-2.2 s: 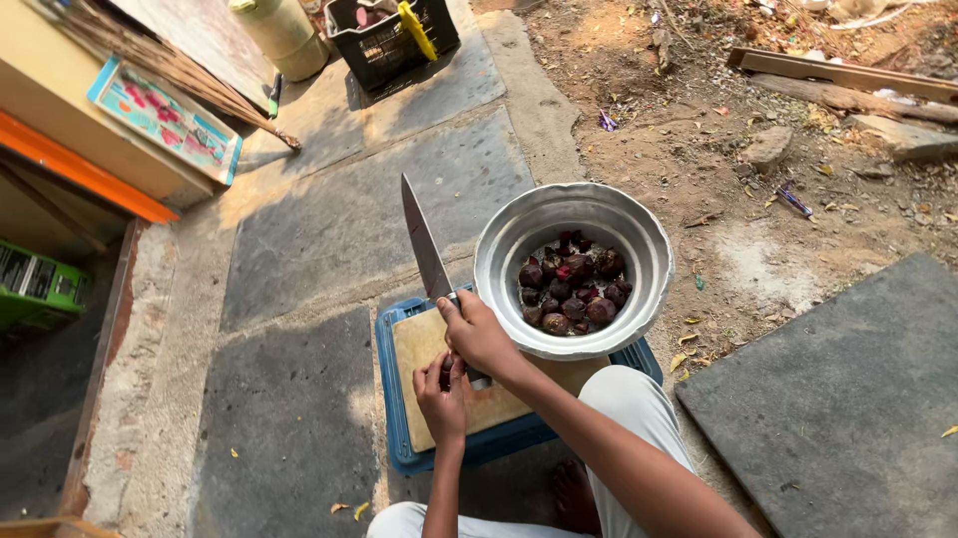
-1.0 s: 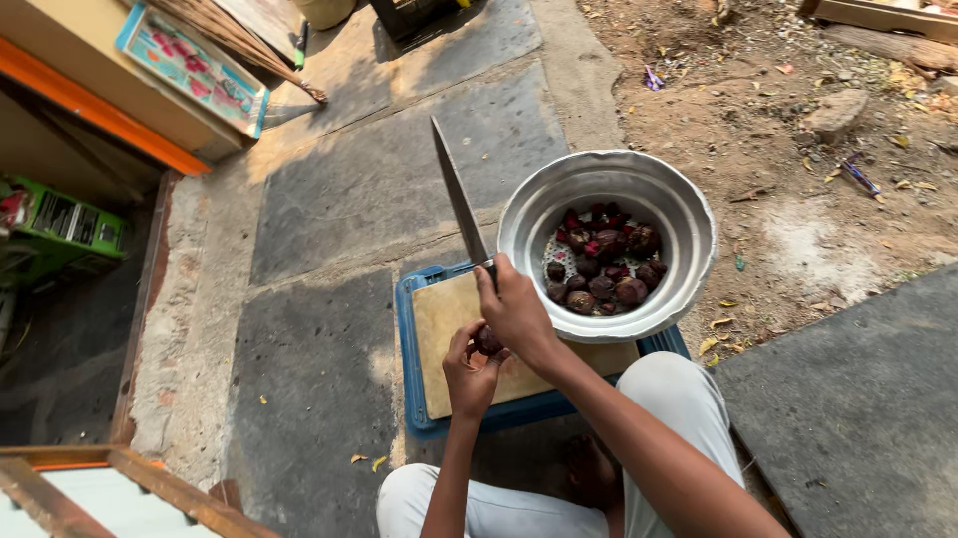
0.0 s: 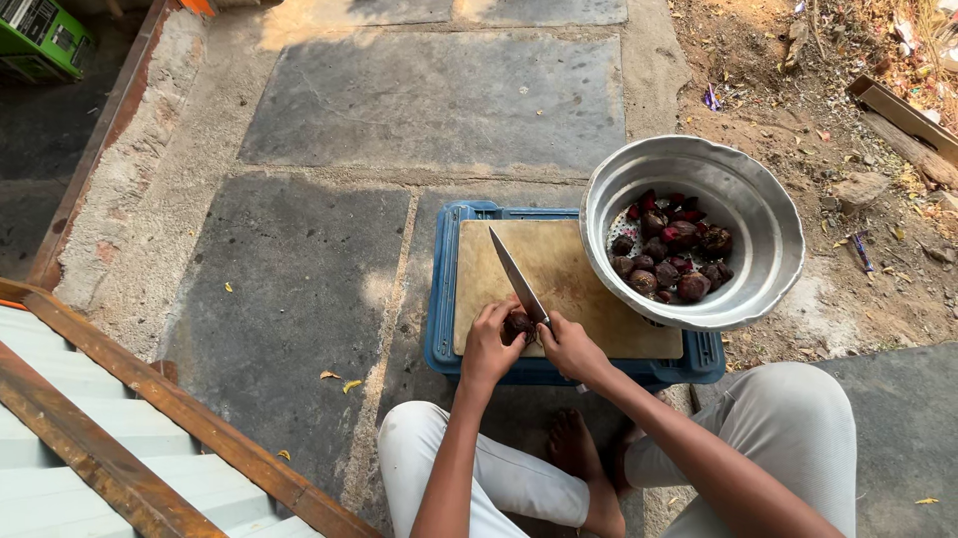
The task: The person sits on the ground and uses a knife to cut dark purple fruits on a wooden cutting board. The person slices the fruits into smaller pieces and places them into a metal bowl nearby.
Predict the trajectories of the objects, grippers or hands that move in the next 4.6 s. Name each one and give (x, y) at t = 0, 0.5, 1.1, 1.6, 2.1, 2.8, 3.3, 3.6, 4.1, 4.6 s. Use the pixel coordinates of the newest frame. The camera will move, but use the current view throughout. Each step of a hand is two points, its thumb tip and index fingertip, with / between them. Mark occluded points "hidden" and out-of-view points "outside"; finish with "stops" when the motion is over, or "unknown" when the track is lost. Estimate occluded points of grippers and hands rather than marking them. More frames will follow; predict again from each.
large kitchen knife: (530, 302) (548, 339) (522, 344) (509, 334) (565, 342) (593, 374) (593, 371) (592, 366) (606, 355) (624, 381)
dark purple beetroot: (518, 326) (515, 326) (498, 333) (488, 337) (494, 330) (492, 330) (494, 326) (493, 326) (493, 323) (476, 319)
left hand: (524, 334)/(516, 311) (518, 335)/(512, 314) (506, 341)/(499, 322) (505, 346)/(482, 329) (504, 340)/(485, 317) (505, 337)/(485, 317) (507, 335)/(487, 315) (507, 331)/(486, 314) (506, 328)/(483, 311) (492, 319)/(471, 309)
right hand: (539, 327)/(547, 332) (561, 367)/(572, 366) (541, 379)/(552, 374) (525, 362)/(528, 351) (575, 358)/(591, 367) (616, 391)/(640, 409) (613, 390)/(631, 400) (614, 387)/(632, 398) (617, 380)/(638, 392) (653, 418)/(670, 415)

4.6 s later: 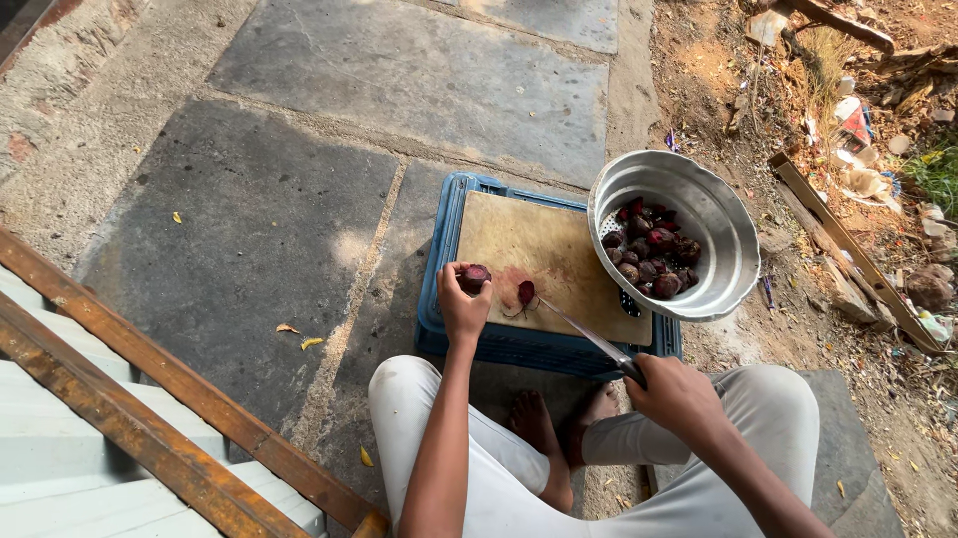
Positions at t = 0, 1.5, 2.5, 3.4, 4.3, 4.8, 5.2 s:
large kitchen knife: (606, 348) (568, 279) (531, 283) (525, 285) (508, 313) (520, 309) (543, 280)
dark purple beetroot: (473, 278) (493, 285) (511, 297) (509, 295) (495, 296) stops
left hand: (489, 280)/(469, 268) (510, 290)/(491, 268) (513, 304)/(513, 285) (517, 306)/(511, 290) (504, 300)/(496, 290) (494, 299)/(491, 277) (507, 311)/(501, 279)
right hand: (629, 382)/(642, 382) (576, 307)/(581, 317) (541, 304)/(546, 314) (534, 308)/(540, 314) (515, 339)/(525, 335) (527, 340)/(538, 348) (548, 315)/(560, 299)

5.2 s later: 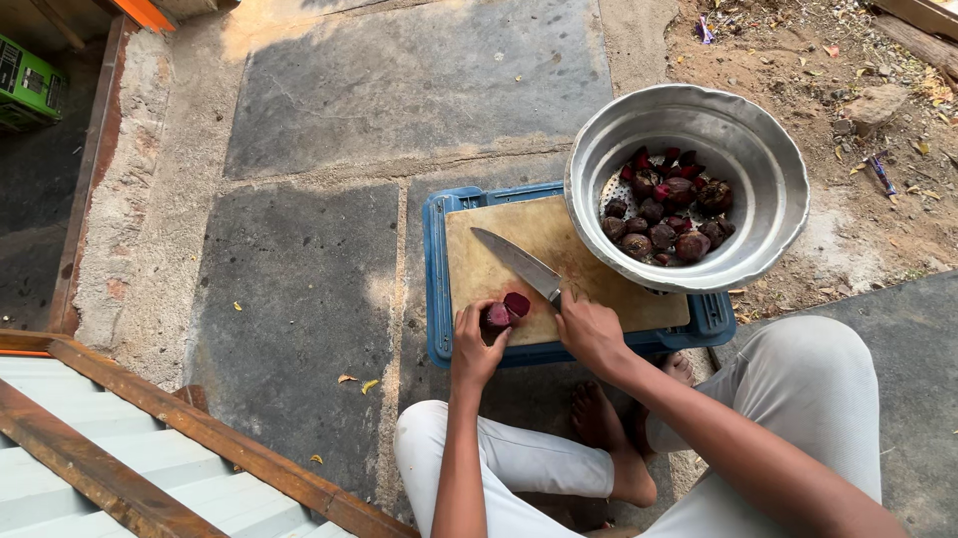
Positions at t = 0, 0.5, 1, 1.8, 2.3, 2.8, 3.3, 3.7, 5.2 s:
large kitchen knife: (545, 281) (545, 280) (545, 280) (545, 280) (545, 280) (545, 280) (562, 285) (559, 284) (539, 306)
dark purple beetroot: (494, 317) (507, 323) (514, 326) (471, 313) (513, 292) (500, 306) (509, 312) stops
beetroot end slice: (516, 305) (521, 319) (543, 316) (570, 311) (674, 256) (791, 195) (924, 126) stops
left hand: (509, 331)/(492, 301) (524, 338)/(513, 307) (531, 333)/(513, 310) (494, 311)/(467, 302) (519, 294)/(510, 273) (513, 316)/(495, 294) (520, 327)/(509, 301) (515, 322)/(505, 303) (522, 320)/(513, 312)
right hand: (558, 320)/(568, 297) (537, 331)/(530, 302) (538, 327)/(542, 312) (561, 331)/(563, 314) (817, 226)/(770, 195) (582, 320)/(586, 288) (580, 315)/(584, 322) (571, 305)/(575, 318) (557, 335)/(568, 328)

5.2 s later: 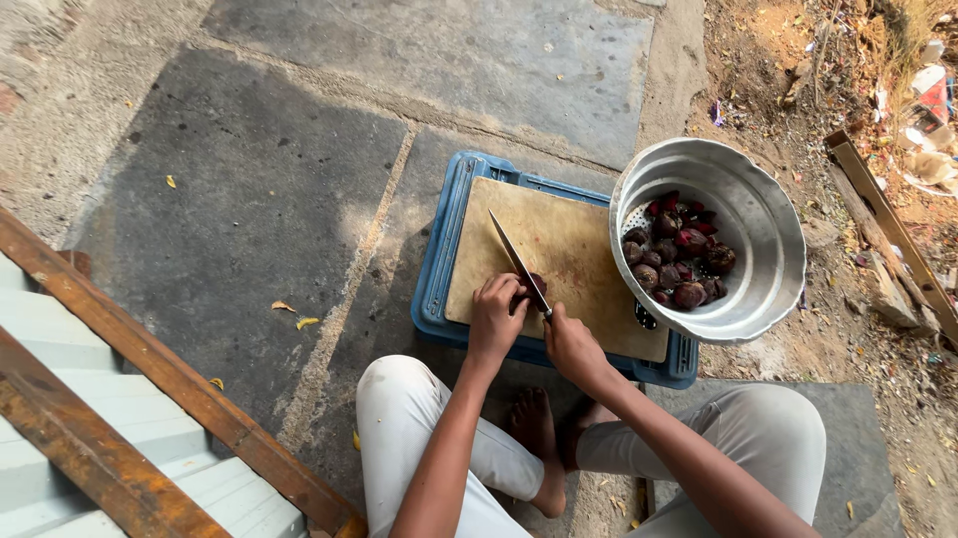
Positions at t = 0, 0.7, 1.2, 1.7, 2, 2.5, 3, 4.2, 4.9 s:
large kitchen knife: (536, 293) (554, 285) (547, 291) (547, 277) (535, 281) (532, 283) (534, 282) (534, 279) (549, 329)
dark purple beetroot: (524, 287) (516, 293) (510, 279) (520, 285) (513, 285) (511, 286) (497, 277) (517, 289) (520, 287)
left hand: (526, 300)/(520, 289) (526, 306)/(519, 280) (508, 292)/(506, 273) (516, 297)/(514, 279) (518, 298)/(516, 284) (515, 294)/(511, 281) (503, 284)/(493, 271) (522, 298)/(519, 280) (523, 292)/(518, 278)
right hand: (546, 325)/(559, 322) (560, 308)/(563, 313) (551, 305)/(558, 325) (553, 297)/(555, 309) (544, 303)/(548, 309) (539, 305)/(548, 316) (541, 304)/(545, 310) (541, 302)/(547, 314) (554, 355)/(565, 364)

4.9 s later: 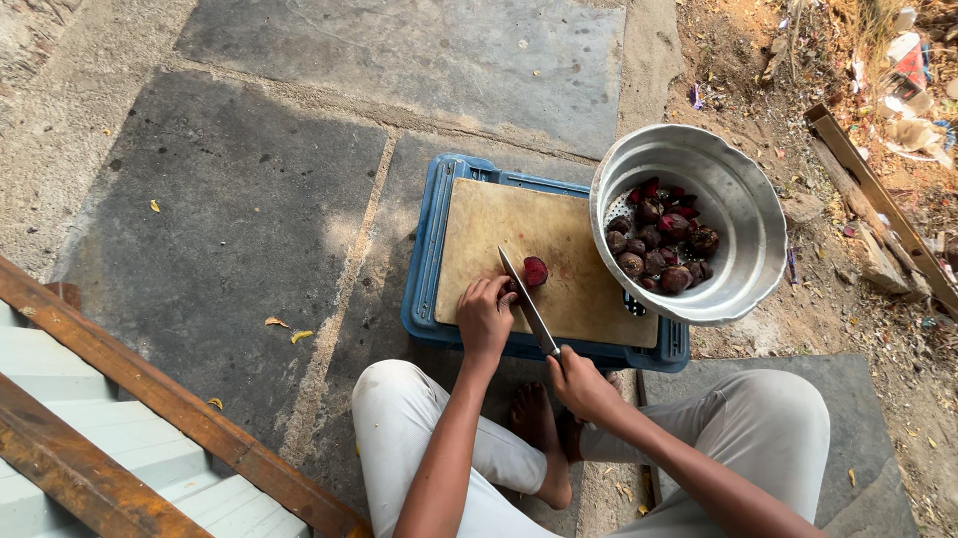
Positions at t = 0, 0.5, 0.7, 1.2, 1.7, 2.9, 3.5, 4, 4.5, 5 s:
large kitchen knife: (539, 329) (519, 306) (521, 318) (519, 316) (515, 327) (562, 387) (578, 339) (525, 284) (532, 329) (514, 288)
left hand: (511, 293)/(504, 279) (507, 296)/(501, 281) (506, 294)/(501, 277) (507, 291)/(503, 274) (517, 287)/(499, 270) (505, 283)/(482, 271) (507, 297)/(508, 275) (506, 299)/(501, 279) (502, 293)/(498, 279) (498, 302)/(499, 287)
right hand: (545, 354)/(556, 363) (519, 325)/(529, 338) (522, 343)/(532, 357) (517, 333)/(526, 353) (515, 358)/(528, 358) (587, 436)/(595, 423) (598, 372)/(610, 383) (530, 302)/(540, 314) (534, 349)/(544, 355) (520, 309)/(532, 319)

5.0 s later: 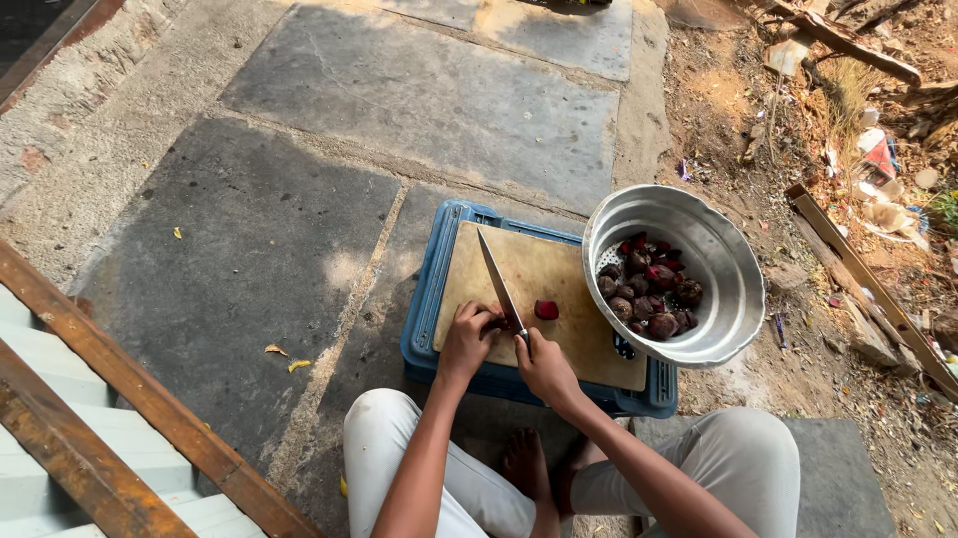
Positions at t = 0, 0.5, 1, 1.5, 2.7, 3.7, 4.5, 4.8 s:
large kitchen knife: (512, 317) (507, 317) (514, 340) (510, 332) (545, 299) (512, 311) (511, 320) (535, 306)
left hand: (496, 329)/(498, 315) (490, 326)/(494, 313) (487, 321)/(493, 312) (499, 333)/(496, 315) (482, 313)/(487, 294) (503, 320)/(498, 311) (500, 318)/(496, 316) (503, 318)/(493, 297)
right hand: (517, 336)/(528, 347) (512, 340)/(523, 346) (519, 362)/(530, 370) (516, 357)/(526, 365) (550, 320)/(552, 333) (517, 336)/(526, 343) (514, 342)/(526, 352) (538, 325)/(545, 339)

